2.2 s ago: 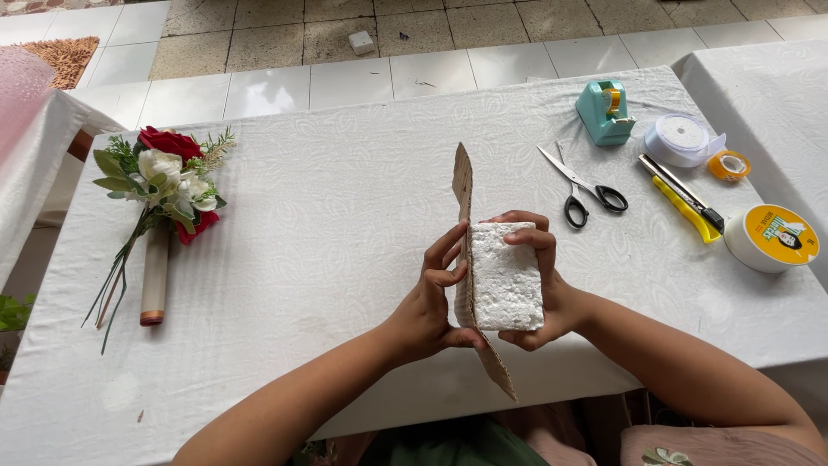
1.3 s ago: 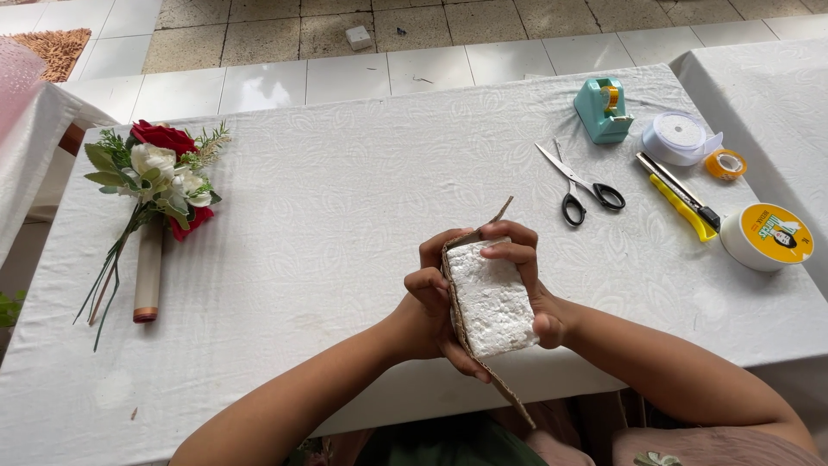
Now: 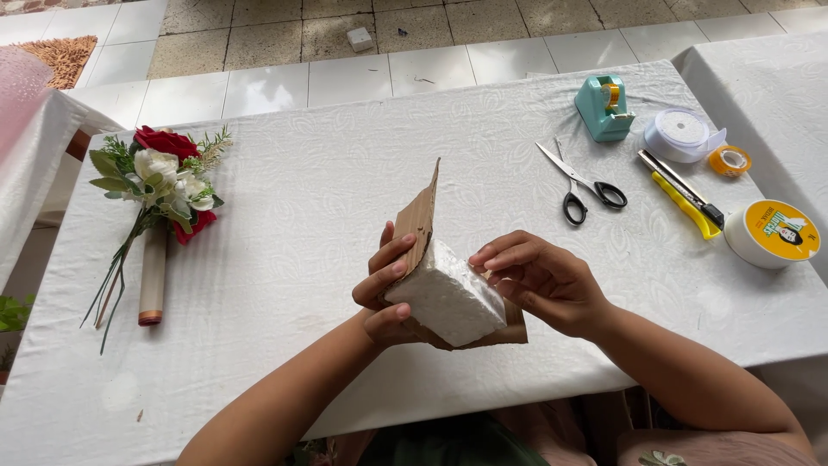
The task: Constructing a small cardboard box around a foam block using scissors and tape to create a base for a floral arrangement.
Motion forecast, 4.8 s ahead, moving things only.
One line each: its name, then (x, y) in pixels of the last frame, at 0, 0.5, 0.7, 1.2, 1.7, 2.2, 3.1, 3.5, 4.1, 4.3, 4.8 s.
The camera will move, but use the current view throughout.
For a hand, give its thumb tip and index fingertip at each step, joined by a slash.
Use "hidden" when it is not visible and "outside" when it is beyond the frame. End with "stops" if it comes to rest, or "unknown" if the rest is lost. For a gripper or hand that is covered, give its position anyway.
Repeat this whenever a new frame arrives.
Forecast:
white foam block: (450, 295) (454, 305) (456, 302) (461, 298) (410, 244) (410, 242) (398, 237) (423, 254) (434, 251) (436, 251) (447, 251)
plain brown cardboard sheet: (419, 252) (429, 251) (431, 251) (435, 250) (406, 275) (396, 277) (386, 274) (402, 277) (422, 285) (421, 281) (418, 269)
left hand: (461, 330)/(411, 315) (447, 334)/(414, 320) (445, 330)/(416, 316) (478, 333)/(421, 310) (459, 285)/(368, 246) (458, 277)/(368, 244) (450, 261)/(353, 245) (476, 284)/(395, 258) (439, 316)/(419, 254) (453, 316)/(425, 252) (450, 306)/(387, 195)
right hand: (503, 283)/(485, 261) (490, 298)/(480, 280) (490, 296)/(483, 285) (499, 273)/(498, 272) (537, 253)/(521, 242) (497, 192)/(487, 195) (466, 297)/(449, 197) (440, 265)/(423, 213) (449, 265)/(424, 221) (450, 267)/(426, 223) (457, 265)/(438, 218)

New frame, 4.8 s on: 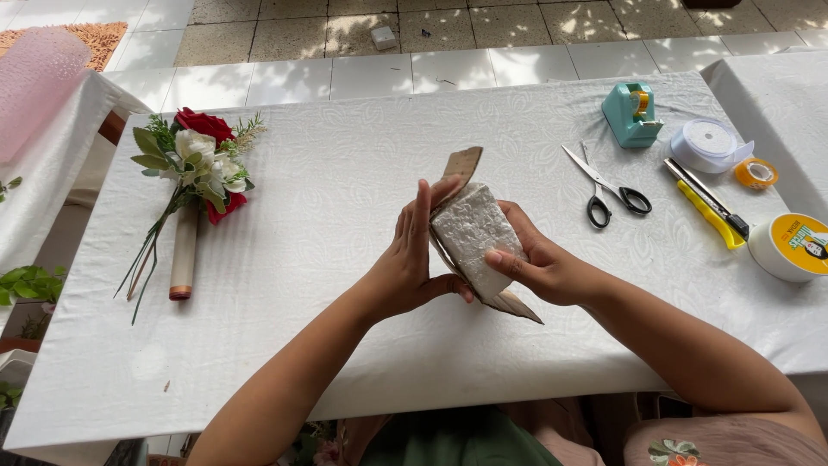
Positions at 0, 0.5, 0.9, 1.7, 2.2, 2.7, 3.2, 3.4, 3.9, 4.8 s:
white foam block: (479, 241) (490, 228) (493, 232) (481, 251) (472, 289) (482, 262) (482, 272) (487, 269) (438, 223) (467, 267)
plain brown cardboard sheet: (449, 256) (447, 194) (448, 195) (445, 258) (442, 310) (452, 294) (465, 306) (471, 304) (489, 198) (468, 301)
left hand: (478, 295)/(427, 181) (470, 272)/(451, 204) (483, 289)/(456, 210) (482, 317)/(456, 195) (473, 334)/(485, 232) (487, 294)/(463, 228) (486, 299)/(475, 237) (493, 295)/(477, 238) (466, 245)/(400, 214) (472, 291)/(447, 244)
right hand: (488, 255)/(470, 209) (498, 243)/(488, 204) (498, 246)/(488, 208) (487, 268)/(475, 222) (482, 306)/(456, 251) (491, 266)/(473, 224) (477, 282)/(472, 249) (481, 278)/(476, 240) (486, 243)/(520, 188) (464, 299)/(500, 229)

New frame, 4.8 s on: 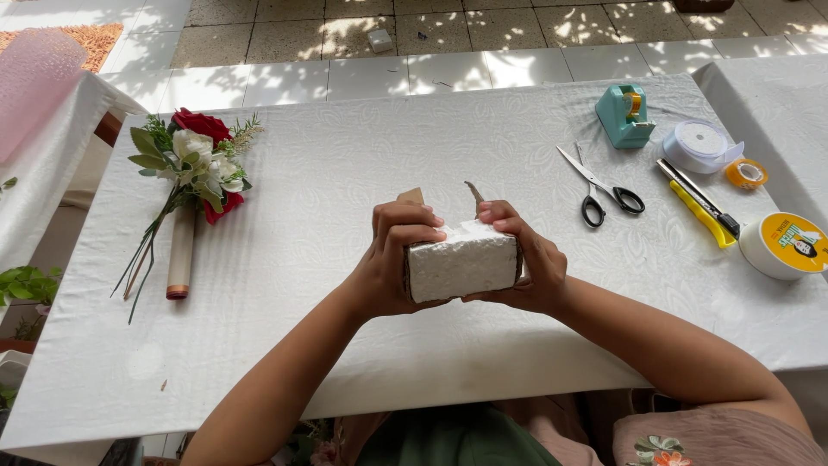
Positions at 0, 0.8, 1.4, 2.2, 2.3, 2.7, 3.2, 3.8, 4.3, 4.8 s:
white foam block: (462, 261) (464, 239) (458, 207) (469, 237) (458, 232) (447, 223) (454, 244) (467, 266) (479, 279) (477, 280)
plain brown cardboard sheet: (463, 295) (464, 273) (458, 266) (477, 273) (479, 271) (475, 256) (475, 279) (489, 296) (479, 316) (455, 319)
left hand: (466, 285)/(442, 238) (461, 260)/(429, 210) (457, 238)/(426, 197) (475, 273)/(442, 215) (467, 263)/(431, 217) (459, 257)/(419, 215) (470, 284)/(430, 232) (481, 302)/(439, 260) (490, 317)/(444, 260) (477, 341)/(400, 261)
right hand: (459, 293)/(494, 223) (462, 260)/(494, 200) (466, 234)/(474, 202) (517, 264)/(504, 189) (530, 249)/(511, 185) (511, 235)/(535, 211) (510, 246)/(528, 230) (529, 253)/(528, 213) (481, 331)/(498, 240) (484, 318)/(495, 245)

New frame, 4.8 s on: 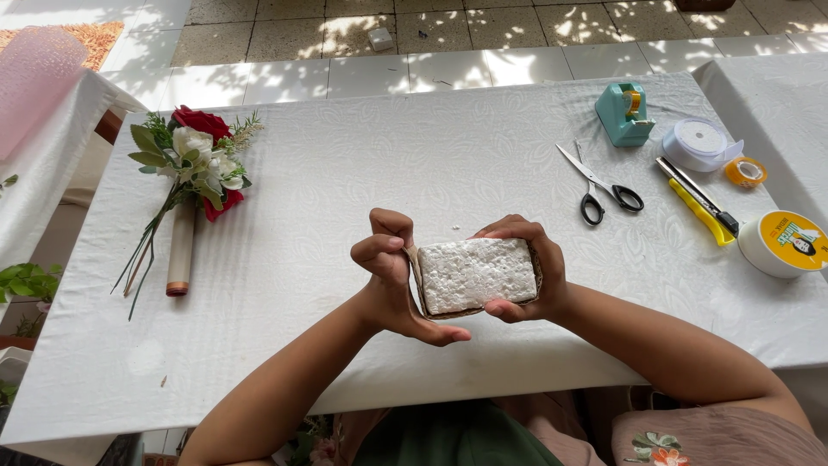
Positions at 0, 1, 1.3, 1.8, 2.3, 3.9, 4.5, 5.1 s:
white foam block: (477, 274) (466, 282) (473, 253) (476, 227) (474, 238) (462, 234) (445, 223) (416, 193)
plain brown cardboard sheet: (455, 312) (497, 231) (488, 204) (484, 193) (485, 206) (471, 200) (463, 179) (410, 141)
cardboard piece with red printed symbols: hidden hidden hidden hidden hidden (791, 113) (509, 115) (509, 204)
left hand: (477, 334)/(400, 254) (445, 258)/(428, 241) (474, 234)/(441, 197) (461, 211)/(431, 194) (464, 214)/(437, 192) (448, 215)/(417, 196) (424, 216)/(396, 182) (392, 202)/(344, 171)
right hand: (484, 312)/(495, 239) (475, 310)/(492, 305) (496, 304)/(495, 261) (728, 387)/(711, 406) (659, 388)/(652, 398) outside (584, 149)/(592, 134) (572, 172)/(578, 144)

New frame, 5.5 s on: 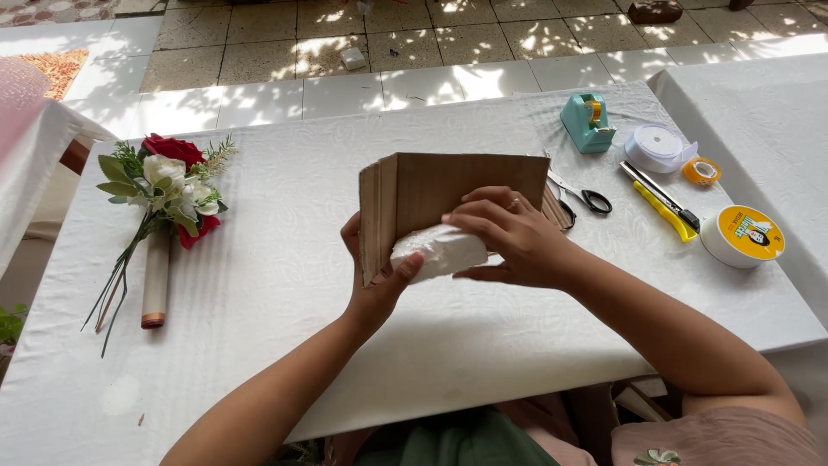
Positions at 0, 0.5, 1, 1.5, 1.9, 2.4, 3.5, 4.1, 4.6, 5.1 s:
white foam block: (440, 251) (450, 216) (454, 248) (450, 260) (457, 265) (459, 270) (422, 235) (435, 258) (435, 263) (436, 270)
plain brown cardboard sheet: (442, 194) (417, 187) (441, 279) (457, 308) (459, 327) (459, 332) (457, 272) (457, 286) (455, 289) (440, 304)
left hand: (416, 257)/(372, 215) (414, 279)/(396, 194) (440, 274)/(408, 233) (455, 300)/(414, 205) (456, 312)/(419, 208) (458, 316)/(428, 213) (431, 270)/(398, 221) (444, 292)/(408, 246) (450, 294)/(412, 255) (447, 320)/(379, 227)
right hand: (451, 272)/(444, 223) (457, 242)/(464, 194) (462, 263)/(462, 231) (455, 266)/(452, 250) (464, 265)/(454, 250) (466, 270)/(447, 254) (495, 228)/(493, 232) (485, 234)/(490, 220) (460, 302)/(472, 209) (445, 315)/(466, 234)

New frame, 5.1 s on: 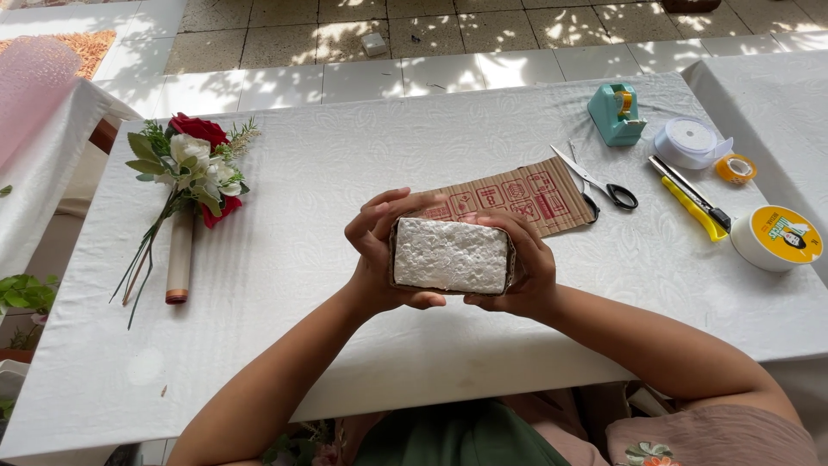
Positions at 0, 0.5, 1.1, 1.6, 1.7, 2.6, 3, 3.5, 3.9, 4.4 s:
white foam block: (450, 256) (448, 220) (425, 227) (422, 207) (424, 207) (425, 203) (430, 200) stops
plain brown cardboard sheet: (453, 291) (437, 255) (466, 212) (446, 253) stops
teal tape dispenser: (616, 114) (616, 114) (616, 114) (616, 114) (616, 114) (549, 210) (546, 235) stops
left hand: (460, 307)/(394, 210) (484, 285)/(390, 185) (444, 289)/(384, 164) (417, 244)/(408, 207) (413, 231)/(408, 198) (402, 221)/(406, 196) (400, 217)/(407, 192) stops
right hand: (457, 303)/(482, 222) (456, 267)/(485, 191) (452, 284)/(457, 245) (489, 211)/(478, 192) (538, 145)/(540, 140) (549, 242)/(563, 173) (563, 234)/(580, 242) (571, 234)/(580, 252) (600, 254)/(613, 267) (581, 264)/(587, 274)

